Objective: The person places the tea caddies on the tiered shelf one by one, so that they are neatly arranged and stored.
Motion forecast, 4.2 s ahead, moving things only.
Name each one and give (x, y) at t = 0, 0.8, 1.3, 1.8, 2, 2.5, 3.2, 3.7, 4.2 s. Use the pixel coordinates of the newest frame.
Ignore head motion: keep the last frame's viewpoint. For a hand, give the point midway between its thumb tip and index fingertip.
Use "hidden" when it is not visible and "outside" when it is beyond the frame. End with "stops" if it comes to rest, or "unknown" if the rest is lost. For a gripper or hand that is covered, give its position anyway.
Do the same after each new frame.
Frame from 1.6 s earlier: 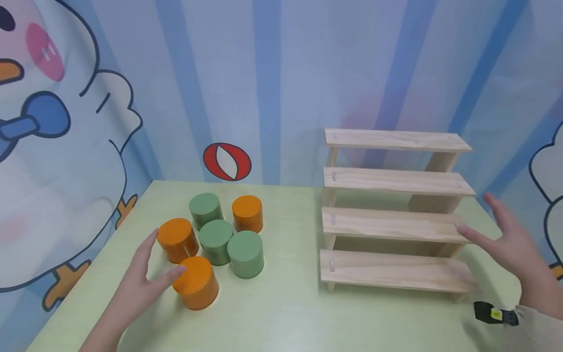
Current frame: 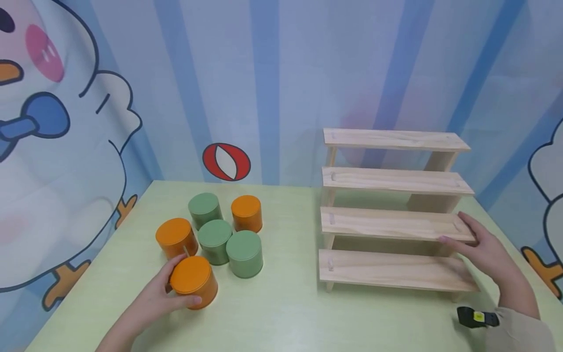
orange tea caddy: (194, 282) (195, 282) (196, 270) (213, 249) (230, 237) (271, 205) (331, 183) (365, 174) (395, 171)
left hand: (201, 264) (202, 266) (205, 255) (219, 235) (235, 224) (273, 195) (329, 174) (363, 165) (387, 163)

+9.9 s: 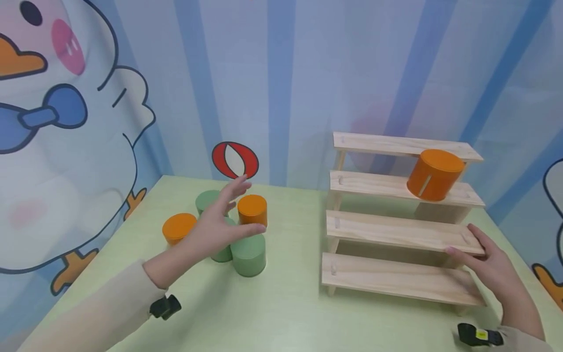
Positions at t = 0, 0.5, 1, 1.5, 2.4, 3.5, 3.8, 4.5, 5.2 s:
orange tea caddy: (179, 231) (179, 231) (179, 231) (179, 231) (185, 235) (182, 219) (186, 209) (229, 184) (288, 162)
left hand: (257, 198) (195, 197) (174, 206) (182, 211) (187, 221) (184, 206) (190, 195) (224, 173) (279, 153)

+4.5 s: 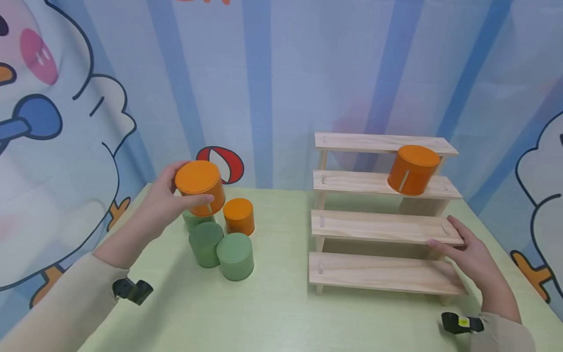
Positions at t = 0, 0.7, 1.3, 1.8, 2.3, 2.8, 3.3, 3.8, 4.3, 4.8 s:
orange tea caddy: (201, 189) (258, 165) (300, 152) (335, 153) (346, 156) (353, 165) (361, 167) (363, 167) stops
left hand: (207, 178) (260, 155) (300, 146) (333, 146) (344, 148) (353, 156) (359, 158) (361, 158) (365, 158) (360, 155)

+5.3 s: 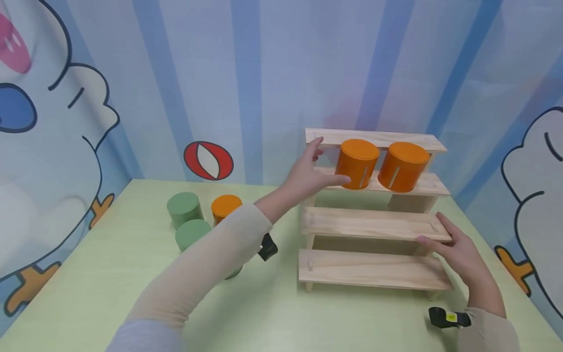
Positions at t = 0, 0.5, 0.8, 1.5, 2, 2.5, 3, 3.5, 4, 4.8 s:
green tea caddy: (193, 237) (193, 237) (193, 237) (193, 237) (193, 237) (193, 237) (188, 244) (188, 244) (187, 242) (176, 222)
left hand: (332, 157) (301, 173) (265, 184) (207, 200) (193, 214) (194, 220) (201, 226) (202, 229) (201, 228) (197, 204)

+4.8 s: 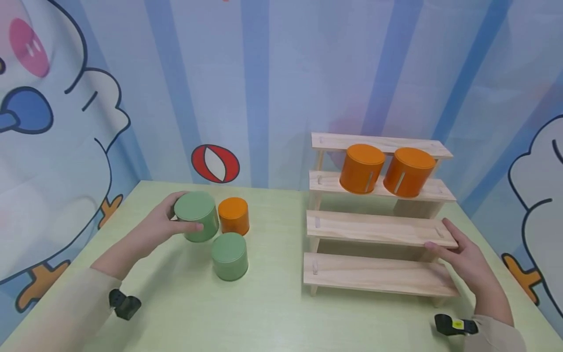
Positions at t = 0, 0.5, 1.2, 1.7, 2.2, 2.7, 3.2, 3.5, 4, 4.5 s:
green tea caddy: (197, 216) (228, 203) (266, 206) (288, 209) (322, 211) (357, 217) (376, 215) (389, 217) (402, 215) (409, 216)
left hand: (204, 206) (234, 194) (269, 197) (290, 199) (321, 202) (351, 206) (370, 206) (382, 206) (395, 204) (402, 205)

